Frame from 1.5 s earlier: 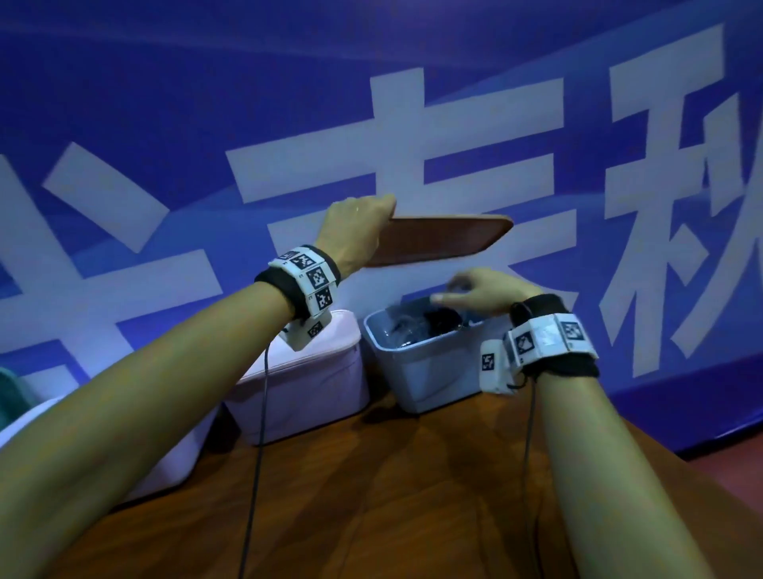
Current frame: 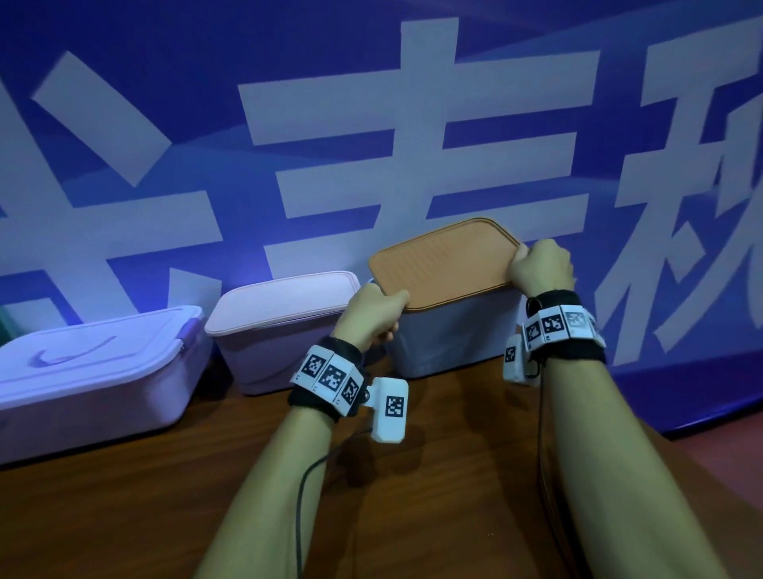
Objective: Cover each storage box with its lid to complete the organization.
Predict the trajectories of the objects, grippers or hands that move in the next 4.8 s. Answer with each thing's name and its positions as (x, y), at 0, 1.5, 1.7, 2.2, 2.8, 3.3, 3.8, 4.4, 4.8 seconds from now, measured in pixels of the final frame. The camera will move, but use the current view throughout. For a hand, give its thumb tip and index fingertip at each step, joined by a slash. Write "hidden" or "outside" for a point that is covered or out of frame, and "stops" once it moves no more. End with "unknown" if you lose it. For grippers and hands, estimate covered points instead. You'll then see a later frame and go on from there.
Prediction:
orange-brown lid: (447, 263) (443, 278) (442, 278) (445, 280) (438, 278) (434, 279) (428, 285) stops
left hand: (401, 293)/(401, 305) (381, 293)/(386, 315) (385, 292)/(387, 318) (401, 293)/(388, 309) (441, 307)/(436, 303) (446, 301)/(441, 309) (391, 279)/(383, 285) (384, 280)/(359, 283) (382, 279)/(365, 283)
right hand: (527, 250)/(534, 264) (518, 265)/(524, 267) (517, 263)/(526, 270) (512, 264)/(525, 275) (509, 269)/(509, 263) (465, 277)/(473, 272) (446, 277)/(466, 268) stops

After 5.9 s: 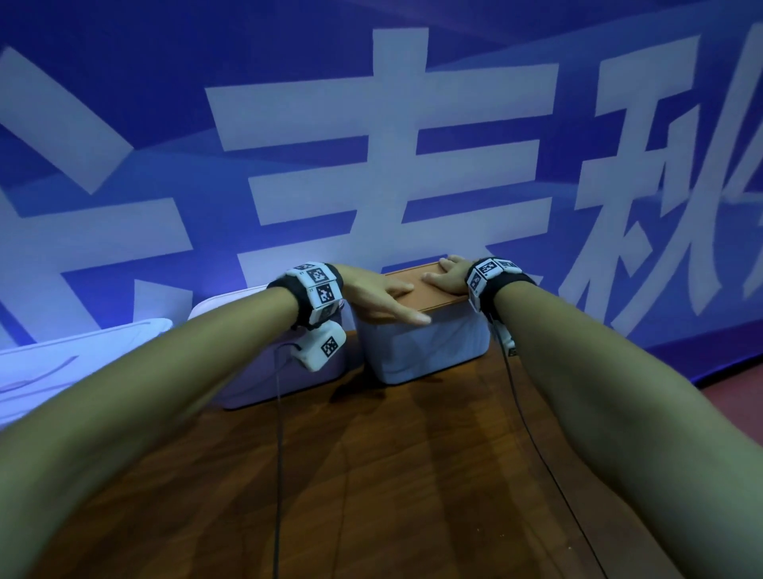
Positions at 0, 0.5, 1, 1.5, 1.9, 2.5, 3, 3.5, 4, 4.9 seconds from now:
orange-brown lid: (415, 288) (413, 285) (418, 281) (424, 277) (431, 272) (431, 272) hidden hidden hidden hidden
left hand: (425, 315)/(408, 284) (423, 322)/(414, 290) (423, 320)/(413, 290) (411, 313)/(406, 288) (340, 285)/(343, 255) outside outside outside outside outside
right hand: (425, 276)/(446, 261) (447, 266)/(457, 278) (463, 269)/(466, 292) (456, 275)/(460, 290) (376, 279)/(376, 283) outside outside outside outside outside

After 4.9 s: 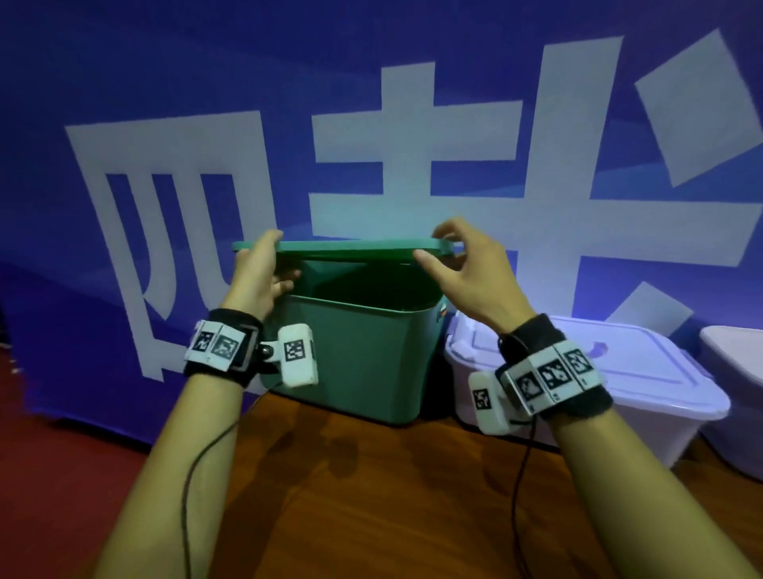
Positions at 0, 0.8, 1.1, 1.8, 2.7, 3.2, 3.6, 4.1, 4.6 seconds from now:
green lid: (348, 249) (346, 279) (337, 262) (343, 276) stops
left hand: (279, 230)/(281, 241) (268, 262)/(248, 281) (256, 244)/(257, 265) (248, 269)/(240, 298) (241, 272)/(245, 287) (258, 274)/(248, 289) (246, 278)/(245, 293) (288, 270)/(268, 259) (347, 283)/(363, 280)
right hand: (418, 252)/(432, 242) (400, 326)/(400, 307) (404, 322)/(403, 304) (406, 313)/(404, 299) (381, 308)/(389, 307) (366, 312)/(396, 314) (369, 311)/(385, 311) (376, 300)/(382, 300) (381, 288)/(413, 282)

